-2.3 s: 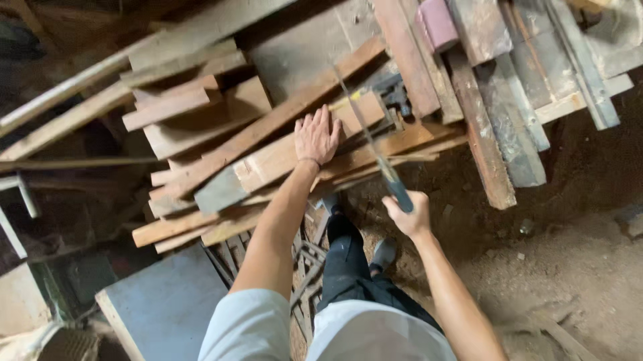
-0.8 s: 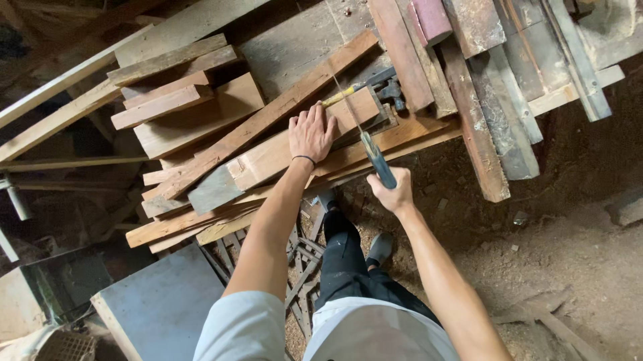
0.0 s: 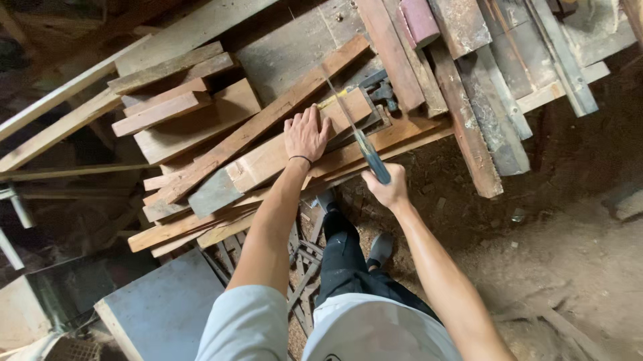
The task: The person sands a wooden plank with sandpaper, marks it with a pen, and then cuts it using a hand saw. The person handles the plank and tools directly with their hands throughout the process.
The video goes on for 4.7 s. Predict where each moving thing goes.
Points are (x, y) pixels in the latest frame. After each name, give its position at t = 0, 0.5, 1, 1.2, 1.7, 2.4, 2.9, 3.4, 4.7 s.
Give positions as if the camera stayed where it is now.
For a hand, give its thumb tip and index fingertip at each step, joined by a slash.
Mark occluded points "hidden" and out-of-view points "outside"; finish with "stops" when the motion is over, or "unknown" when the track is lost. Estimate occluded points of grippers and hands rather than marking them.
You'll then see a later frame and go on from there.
hand saw with dark handle: (352, 123) (371, 152) (383, 177) (375, 164) (374, 164) (360, 132) (363, 142) (382, 172) (349, 119)
right hand: (369, 174)/(376, 187) (394, 206)/(402, 220) (407, 241)/(412, 255) (404, 231)/(412, 244) (401, 227)/(410, 241) (377, 185)/(385, 198) (382, 198)/(389, 211) (409, 236)/(419, 251) (364, 170)/(370, 182)

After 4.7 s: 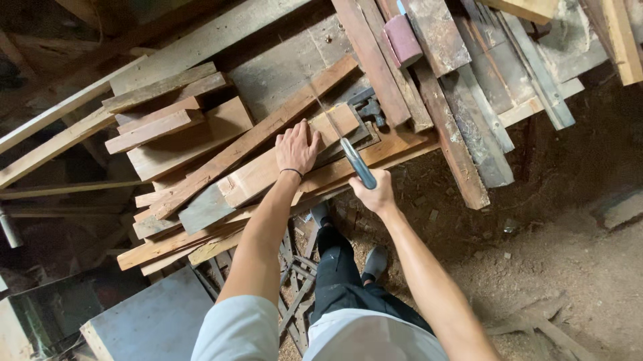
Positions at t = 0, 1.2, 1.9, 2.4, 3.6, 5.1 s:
hand saw with dark handle: (338, 130) (367, 183) (346, 154) (341, 143) (355, 161) (335, 132)
right hand: (354, 180)/(359, 192) (392, 245)/(402, 258) (368, 207)/(376, 219) (360, 191)/(368, 204) (383, 222)/(393, 234) (352, 175)/(363, 186)

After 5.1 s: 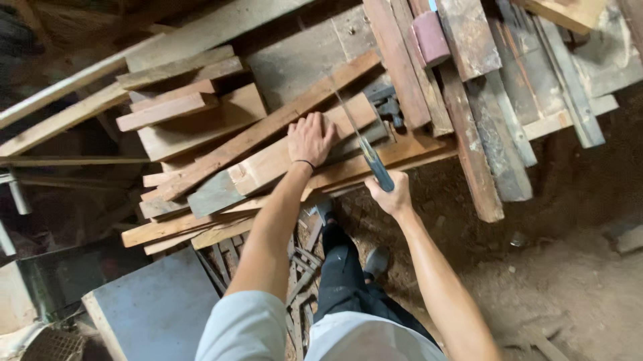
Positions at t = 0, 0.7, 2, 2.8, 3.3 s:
hand saw with dark handle: (358, 132) (355, 126) (388, 191) (384, 187) (358, 130)
right hand: (371, 178)/(380, 190) (368, 176)/(377, 189) (409, 259)/(417, 274) (403, 250)/(411, 266) (372, 179)/(379, 192)

